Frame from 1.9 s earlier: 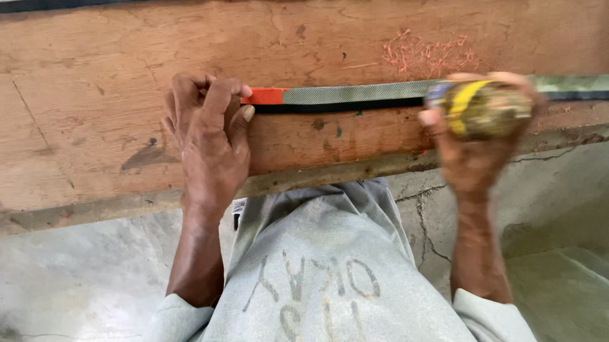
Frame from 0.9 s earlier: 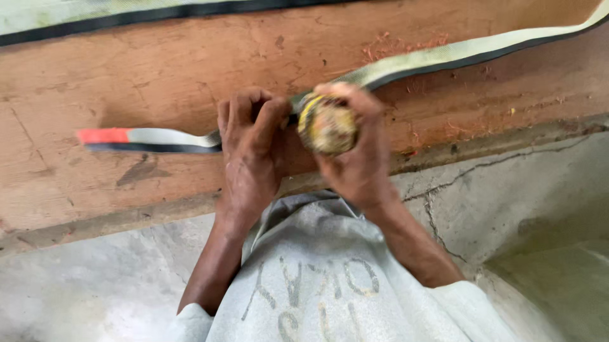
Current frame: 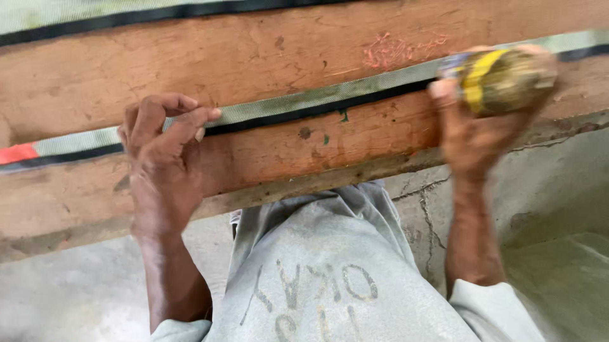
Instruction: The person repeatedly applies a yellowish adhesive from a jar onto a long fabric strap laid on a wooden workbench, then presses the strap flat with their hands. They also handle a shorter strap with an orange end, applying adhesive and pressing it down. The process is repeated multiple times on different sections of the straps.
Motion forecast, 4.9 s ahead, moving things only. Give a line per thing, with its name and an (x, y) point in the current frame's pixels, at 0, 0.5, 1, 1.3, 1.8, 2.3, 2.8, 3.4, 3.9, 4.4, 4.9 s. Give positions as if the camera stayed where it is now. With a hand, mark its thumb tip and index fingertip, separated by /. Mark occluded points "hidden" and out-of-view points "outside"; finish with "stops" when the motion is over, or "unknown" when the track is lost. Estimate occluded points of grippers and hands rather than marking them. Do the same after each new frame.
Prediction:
glass jar with yellow label and crusted top: (493, 82) (399, 108) (561, 47) (406, 105) (594, 70) (398, 124) (413, 130) (517, 70) (492, 76) (383, 130) outside
green-black strap with orange ends: (309, 103) (318, 95) (326, 97) (297, 100) (344, 100) (310, 121) (301, 119) (302, 111) (348, 99) (291, 117) (287, 118)
left hand: (184, 141)/(212, 107) (309, 135)/(333, 108) (251, 131)/(275, 115) (203, 129)/(209, 113) (305, 126)/(326, 102) (333, 129)/(340, 106) (287, 118)/(298, 106) (218, 113)/(227, 111) (337, 125)/(358, 102) (265, 136)/(290, 117) (240, 135)/(249, 104)
right hand: (440, 103)/(546, 79) (364, 122)/(425, 91) (484, 57)/outside (359, 108)/(420, 75) (518, 87)/outside (359, 127)/(419, 95) (369, 140)/(433, 105) (460, 81)/(552, 56) (446, 92)/(524, 70) (350, 127)/(407, 97) (538, 82)/outside

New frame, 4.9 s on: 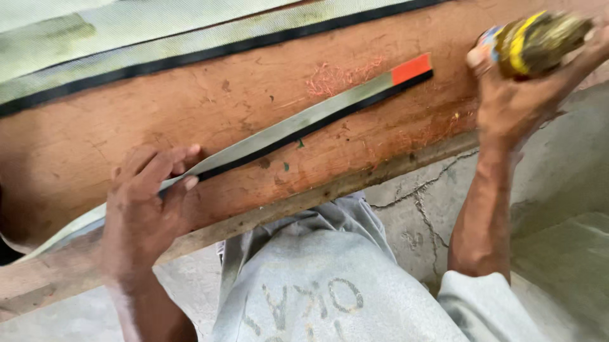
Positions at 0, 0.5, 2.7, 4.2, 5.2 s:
glass jar with yellow label and crusted top: (531, 46) (514, 73) stops
green-black strap with orange ends: (252, 149) (220, 149) (195, 20) stops
green-black strap with orange ends: (152, 21) (152, 21) (152, 21) outside (122, 135)
left hand: (194, 178)/(196, 150) (169, 183)/(171, 167) outside outside (258, 199)/(208, 117)
right hand: (478, 78)/(590, 52) (401, 109)/(409, 90) outside outside (274, 204)/(248, 158)

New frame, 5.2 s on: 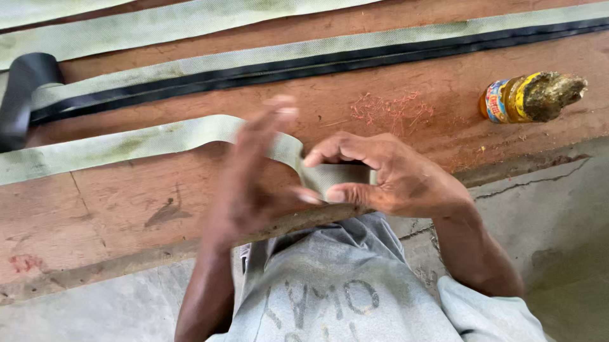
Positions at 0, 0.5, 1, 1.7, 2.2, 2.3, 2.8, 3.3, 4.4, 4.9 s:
glass jar with yellow label and crusted top: (528, 99) (528, 99) (528, 99) (521, 79) (441, 69) stops
green-black strap with orange ends: (200, 131) (236, 197) (205, 158) (205, 163) (206, 163) (207, 164) (212, 166) stops
left hand: (310, 197)/(288, 124) (178, 200)/(167, 171) (334, 170)/(339, 139) (358, 147)/(360, 136) (363, 157)/(364, 141) (366, 153)/(366, 143) (372, 148)/(365, 141) (373, 144)/(365, 142) (364, 149)/(361, 142) (362, 151)/(343, 141)
right hand: (330, 199)/(314, 159) (362, 163)/(356, 145) (427, 140)/(428, 117) (488, 99)/(544, 65) (433, 115)/(491, 65) (443, 126)/(483, 94) (382, 175)/(382, 150) (381, 174)/(381, 145) (396, 184)/(377, 150) (389, 189)/(382, 170)

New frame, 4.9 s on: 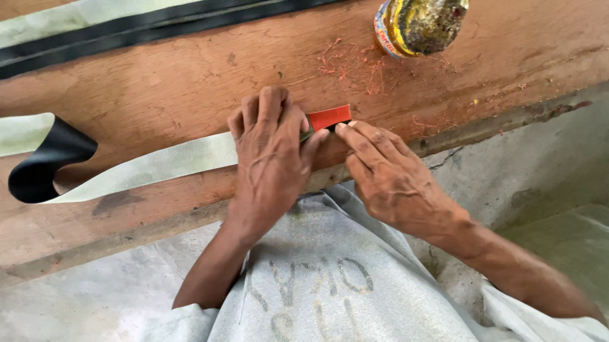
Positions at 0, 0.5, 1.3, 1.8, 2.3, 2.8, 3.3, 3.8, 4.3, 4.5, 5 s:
green-black strap with orange ends: (162, 163) (151, 173) (134, 183) (125, 189) (120, 191) (111, 190) (117, 189) (226, 164) (233, 145) (234, 144) (228, 146)
left hand: (326, 136)/(302, 127) (304, 137)/(292, 137) (280, 146)/(264, 142) (269, 151)/(247, 148) (252, 153)/(234, 153) (234, 155)/(217, 155) (230, 153)/(216, 155) (358, 132)/(344, 130) (348, 137)/(332, 134) (345, 134)/(332, 132) (341, 134)/(319, 130)
right hand: (361, 175)/(352, 154) (358, 172)/(329, 135) (329, 182)/(310, 151) (308, 187)/(306, 169) (307, 186)/(276, 149) (292, 188)/(254, 158) (326, 166)/(302, 136) (388, 168)/(375, 153) (391, 161)/(377, 141) (387, 160)/(370, 135) (367, 170)/(360, 145)

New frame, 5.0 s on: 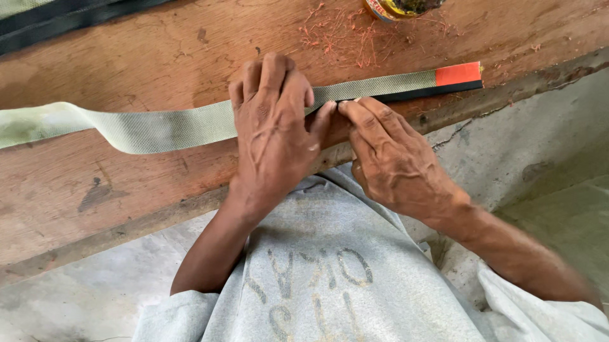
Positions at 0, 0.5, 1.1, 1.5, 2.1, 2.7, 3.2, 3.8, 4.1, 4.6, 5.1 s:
green-black strap with orange ends: (209, 123) (190, 119) (166, 119) (163, 121) (124, 126) (205, 114) (198, 118) (195, 115) (206, 115) (317, 97) (359, 88)
left hand: (332, 108)/(307, 104) (303, 109)/(283, 107) (284, 120)/(258, 114) (276, 118)/(253, 116) (241, 123)/(219, 123) (219, 127)/(190, 129) (212, 125)/(178, 127) (196, 128)/(173, 126) (196, 128)/(174, 127) (317, 110)/(300, 115) (362, 107)/(350, 98)
right hand: (361, 147)/(353, 120) (358, 151)/(334, 114) (316, 173)/(333, 148) (310, 169)/(305, 118) (286, 172)/(269, 126) (269, 170)/(257, 142) (244, 173)/(239, 144) (234, 165)/(204, 129) (323, 142)/(298, 117) (546, 74)/(521, 59) (397, 127)/(381, 107)

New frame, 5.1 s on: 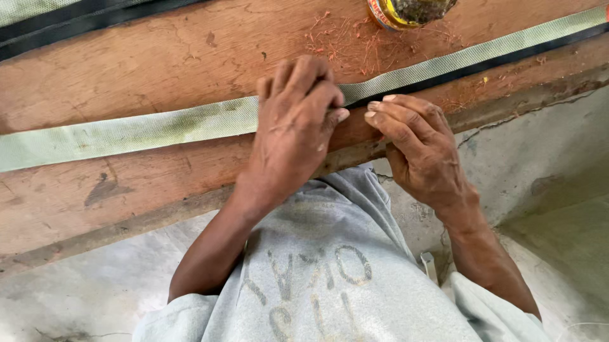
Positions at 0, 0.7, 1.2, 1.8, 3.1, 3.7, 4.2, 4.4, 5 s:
green-black strap with orange ends: (347, 95) (337, 97) (312, 100) (304, 100) (249, 109) (229, 110) (241, 111) (257, 109) (344, 102)
left hand: (350, 114)/(339, 105) (328, 110)/(312, 111) (302, 116)/(281, 113) (303, 115)/(277, 109) (235, 125)/(214, 121) (216, 127)/(194, 126) (219, 124)/(201, 123) (214, 126)/(194, 124) (337, 115)/(317, 116)
right hand: (385, 135)/(368, 115) (370, 142)/(345, 111) (356, 157)/(345, 133) (333, 157)/(323, 126) (295, 165)/(271, 134) (269, 169)/(234, 135) (274, 153)/(241, 124) (385, 140)/(351, 104) (565, 59)/(548, 44)

